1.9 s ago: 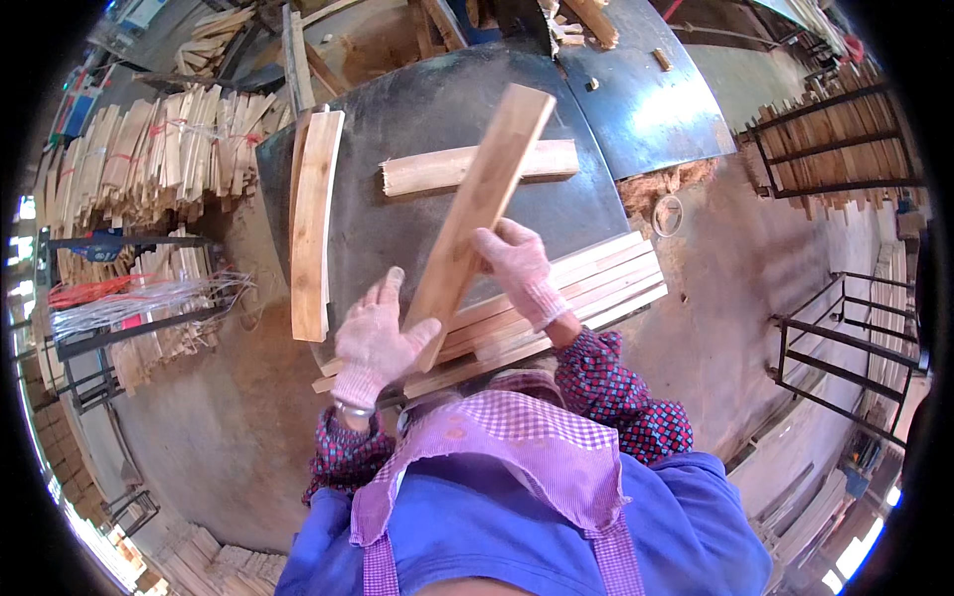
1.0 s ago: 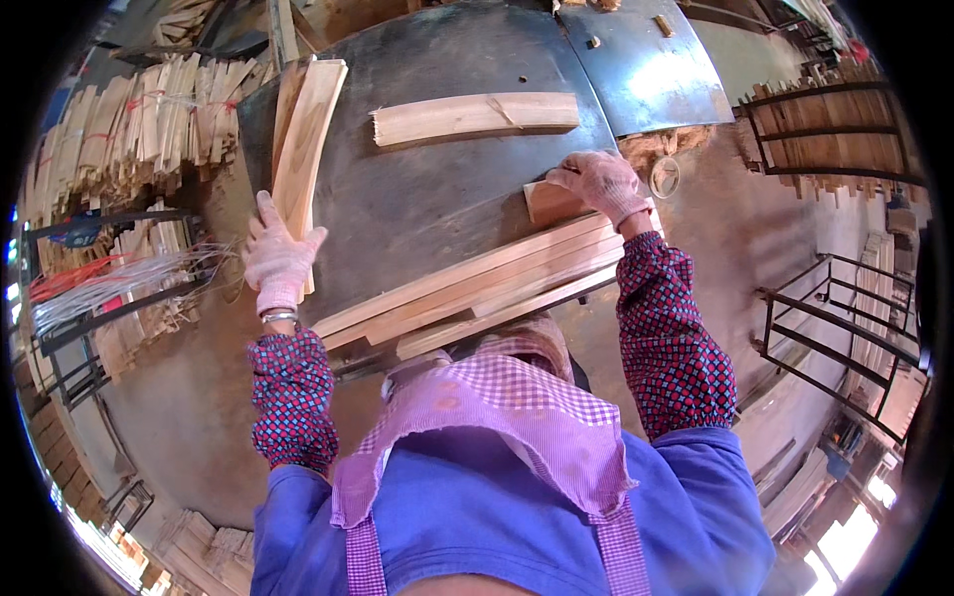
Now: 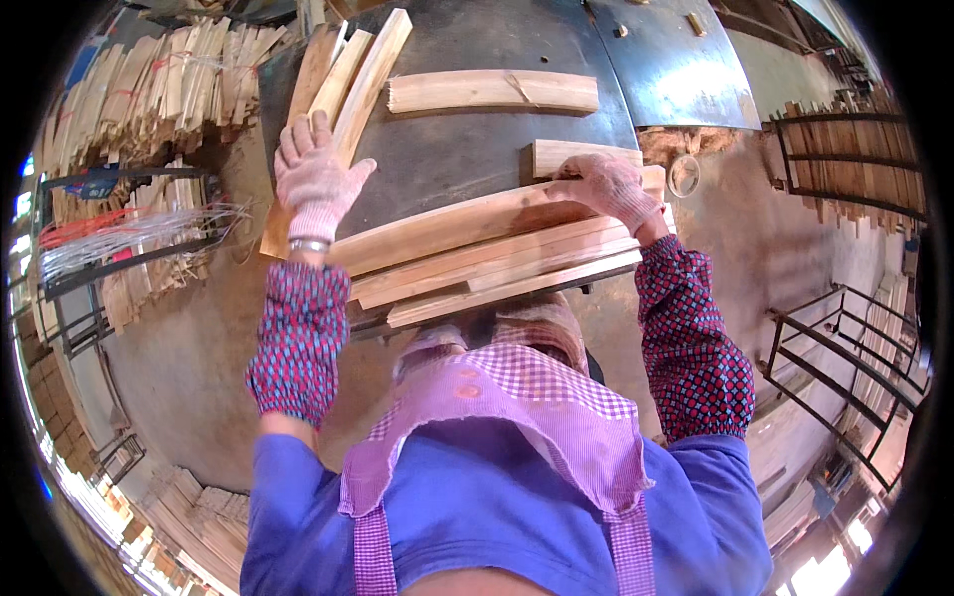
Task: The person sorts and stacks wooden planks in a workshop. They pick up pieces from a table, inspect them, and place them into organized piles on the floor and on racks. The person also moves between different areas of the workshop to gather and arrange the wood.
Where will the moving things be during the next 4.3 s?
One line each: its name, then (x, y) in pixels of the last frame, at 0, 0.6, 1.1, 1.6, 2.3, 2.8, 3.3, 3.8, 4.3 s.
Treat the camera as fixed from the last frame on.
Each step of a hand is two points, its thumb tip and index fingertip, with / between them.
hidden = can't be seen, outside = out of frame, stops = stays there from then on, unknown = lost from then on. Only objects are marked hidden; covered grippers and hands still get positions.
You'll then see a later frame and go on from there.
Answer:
medium wood plank with wavy grain: (355, 119) (330, 113) (317, 128) (328, 122) (296, 111) (291, 108) (283, 114) stops
long wood plank with dark knot: (484, 218) (469, 229) (489, 215) (512, 216) (490, 237) (533, 153) (531, 115) (533, 125) (504, 113)
left hand: (361, 160)/(316, 112) (317, 143)/(299, 120) (306, 161)/(290, 146) (323, 161)/(305, 144) (297, 130)/(295, 123) (282, 131)/(242, 113) (521, 171)/(522, 164) (472, 118)/(469, 110) (460, 126)/(456, 105)
right hand: (554, 192)/(564, 181) (580, 223)/(578, 202) (582, 256)/(586, 232) (582, 257)/(597, 212) (603, 271)/(609, 222) (628, 256)/(621, 245) (587, 232)/(576, 223) (592, 270)/(580, 263) (604, 248)/(590, 245)

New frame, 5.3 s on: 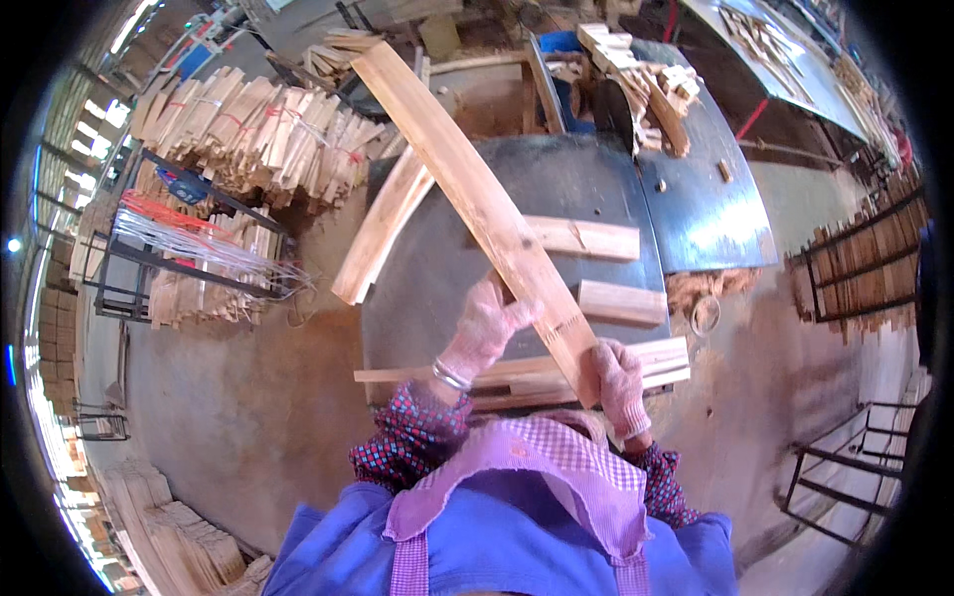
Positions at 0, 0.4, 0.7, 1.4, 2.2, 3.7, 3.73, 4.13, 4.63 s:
medium wood plank with wavy grain: (385, 216) (385, 216) (385, 216) (385, 216) (396, 244) (248, 288) (251, 280) (301, 237) (488, 215)
long wood plank with dark knot: (486, 209) (478, 201) (447, 243) (432, 324) (361, 222) (410, 270) (410, 264) (378, 255) (391, 232)
left hand: (540, 304)/(534, 263) (538, 299)/(522, 263) (438, 232)/(449, 216) (414, 325)/(434, 297) (313, 315)/(326, 309) (282, 383)/(236, 377) (284, 378)/(238, 372) (319, 343)/(270, 328) (428, 333)/(386, 276)
right hand: (597, 349)/(586, 349) (576, 364)/(583, 338) (591, 346)/(585, 314) (501, 357)/(493, 298) (409, 159)/(389, 157) (439, 218)/(413, 202) (437, 213)/(413, 196) (393, 247)/(392, 217) (453, 245)/(449, 265)

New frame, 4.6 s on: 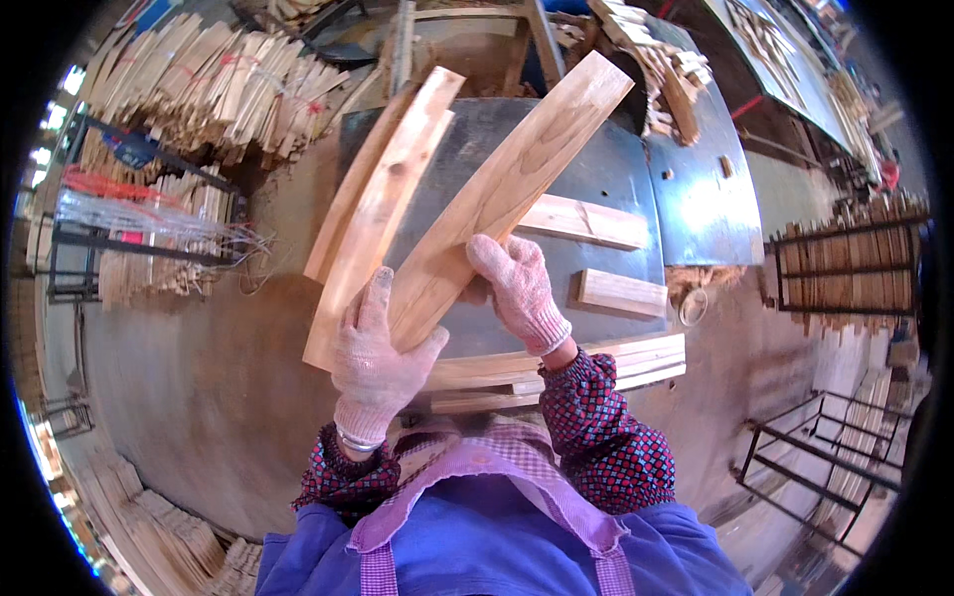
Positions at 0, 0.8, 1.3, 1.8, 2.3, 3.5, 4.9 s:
medium wood plank with wavy grain: (504, 197) (572, 238) (574, 212) stops
long wood plank with dark knot: (376, 209) (376, 209) (387, 176) (402, 181) (396, 200) (379, 203) (379, 203)
long wood plank with edge notch: (514, 364) (514, 364) (514, 364) (514, 364) (514, 364) (522, 339) (541, 279)
long pale wood plank: (522, 377) (522, 377) (522, 377) (522, 377) (522, 377) (542, 358) (536, 342)
left hand: (430, 336)/(381, 270) (473, 311)/(430, 236) (380, 258)/(338, 201) (389, 248)/(356, 212) (406, 230)/(356, 206) (480, 366)/(487, 346) (499, 301)/(495, 289)
right hand: (472, 238)/(458, 257) (560, 257)/(548, 260) (542, 237)/(534, 257) (478, 324)/(480, 319) (471, 332)/(474, 325) (593, 350)/(615, 315) (585, 341)/(588, 320)

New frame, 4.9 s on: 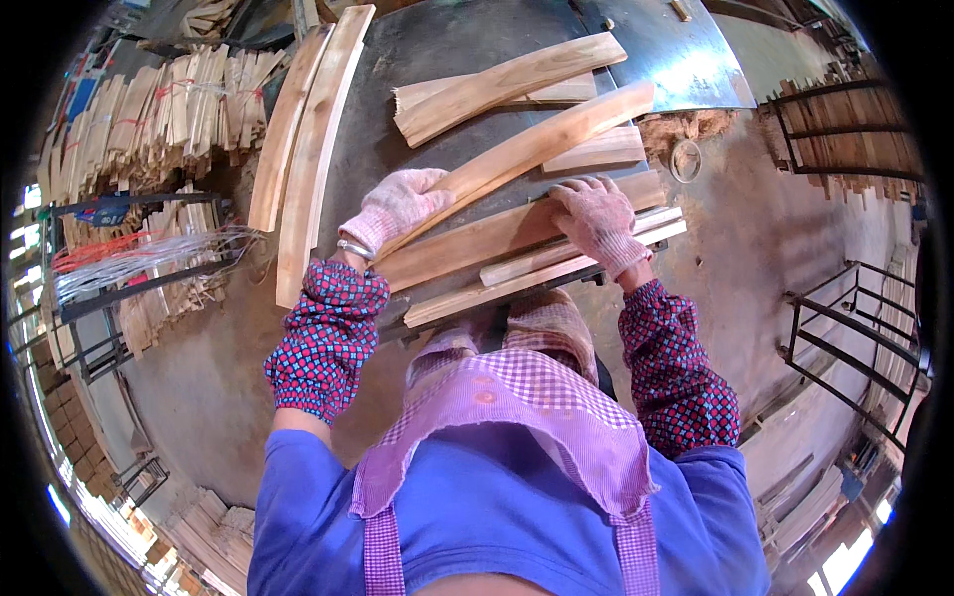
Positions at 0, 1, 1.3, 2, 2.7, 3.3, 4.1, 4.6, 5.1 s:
medium wood plank with wavy grain: (510, 80) (510, 80) (510, 80) (510, 80) (510, 80) (510, 80) (510, 80) (514, 90) (525, 132)
wood plank with jagged end: (499, 92) (499, 92) (499, 92) (499, 92) (499, 92) (499, 92) (499, 92) (499, 92) (525, 146)
short wood block: (595, 149) (595, 149) (595, 149) (595, 149) (595, 149) (609, 135) (613, 125) (593, 102) (539, 125)
long wood plank with edge notch: (499, 164) (531, 199) (535, 245) (556, 188) (570, 210) (558, 191) stops
long pale wood plank: (514, 231) (537, 266) (570, 268) (557, 242) (569, 236) (571, 216) stops
bunch of pale wood planks: (544, 270) (544, 270) (550, 272) (563, 279) (568, 257) (586, 245) (571, 258) stops
left hand: (450, 195)/(448, 186) (466, 245)/(472, 217) (476, 282)/(482, 242) (475, 267)/(476, 201) (507, 267)/(489, 218) (589, 201)/(561, 149) (578, 159)/(578, 119) (564, 139)/(552, 101) (525, 154)/(505, 116)
right hand: (560, 215)/(558, 191) (579, 262)/(582, 243) (611, 268)/(613, 243) (621, 272)/(648, 242) (569, 255)/(585, 258) (597, 247)/(582, 249) (595, 243)/(579, 248) (585, 250)/(571, 255) (576, 253)/(567, 256)

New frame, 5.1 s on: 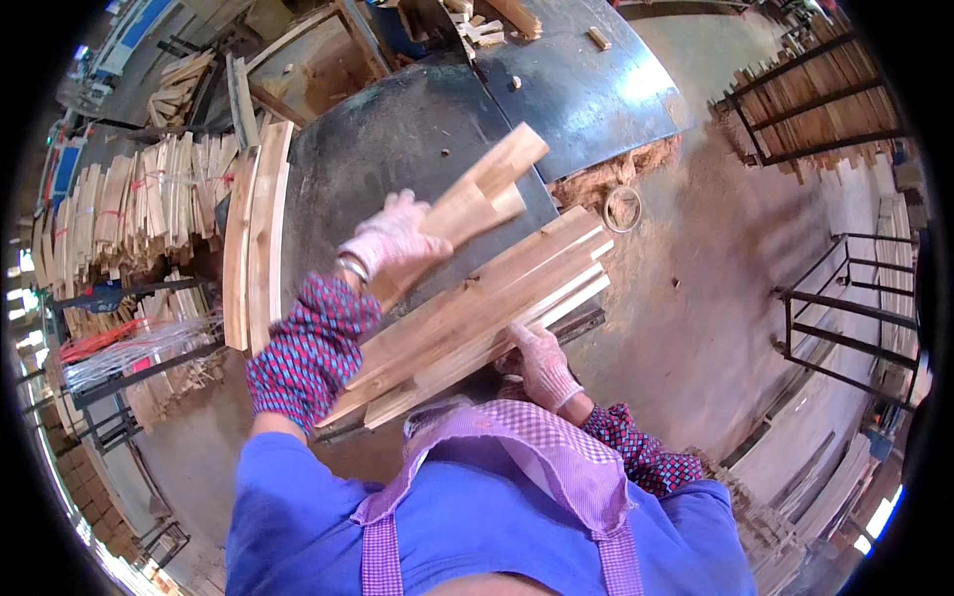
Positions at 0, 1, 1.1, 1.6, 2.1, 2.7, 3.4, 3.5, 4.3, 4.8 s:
medium wood plank with wavy grain: (447, 219) (454, 246) (484, 230) (781, 189) (852, 243) (889, 256) hidden hidden hidden hidden
wood plank with jagged end: (444, 238) (459, 279) (475, 268) (782, 260) (849, 272) hidden hidden hidden hidden hidden
short wood block: (450, 219) (464, 248) (484, 240) (824, 243) (872, 259) (897, 247) hidden hidden hidden hidden
long wood plank with edge notch: (462, 295) (488, 286) (515, 271) (834, 257) (879, 281) (904, 270) hidden hidden hidden hidden
long pale wood plank: (477, 317) (492, 304) (524, 283) (839, 277) (881, 291) (904, 275) hidden hidden hidden hidden
bunch of pale wood planks: (495, 341) (486, 314) (512, 297) (800, 274) (859, 288) (891, 277) hidden hidden hidden hidden
left hand: (442, 250)/(423, 210) (462, 300)/(438, 263) (464, 297)/(443, 253) (770, 306)/(809, 252) (836, 275)/(858, 246) (876, 251)/(890, 236) unknown
right hand: (507, 335)/(501, 338) (453, 307)/(452, 318) (462, 299)/(462, 303) (760, 277)/(744, 257) (846, 279)/(843, 272) (880, 258)/(879, 258) (910, 205)/(909, 202) unknown

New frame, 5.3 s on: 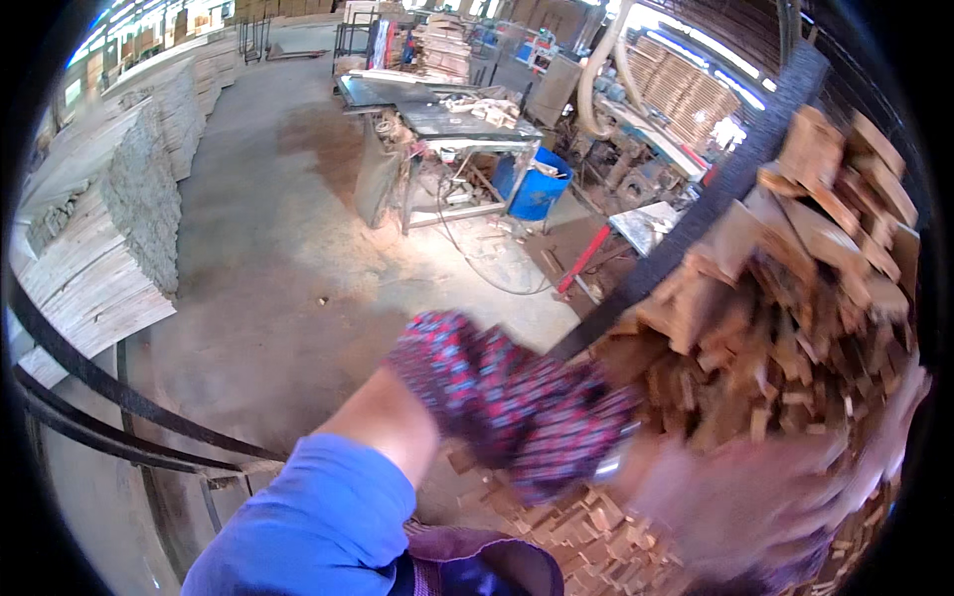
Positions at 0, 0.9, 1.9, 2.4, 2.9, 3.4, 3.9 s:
long wood plank with dark knot: hidden hidden (386, 74) (386, 74) (387, 81) (384, 96) (385, 107)
left hand: (763, 559)/(796, 522) (285, 274)/(285, 272) (354, 141)/(354, 143) (355, 95)/(353, 92) (350, 83)/(356, 75) (363, 78)/(367, 78) (382, 83)/(382, 80)
right hand: (872, 374)/(882, 350) (368, 292)/(375, 295) (366, 154)/(367, 165) (362, 106)/(358, 111) (361, 90)/(358, 95) (370, 91)/(369, 96) (366, 104)/(365, 109)

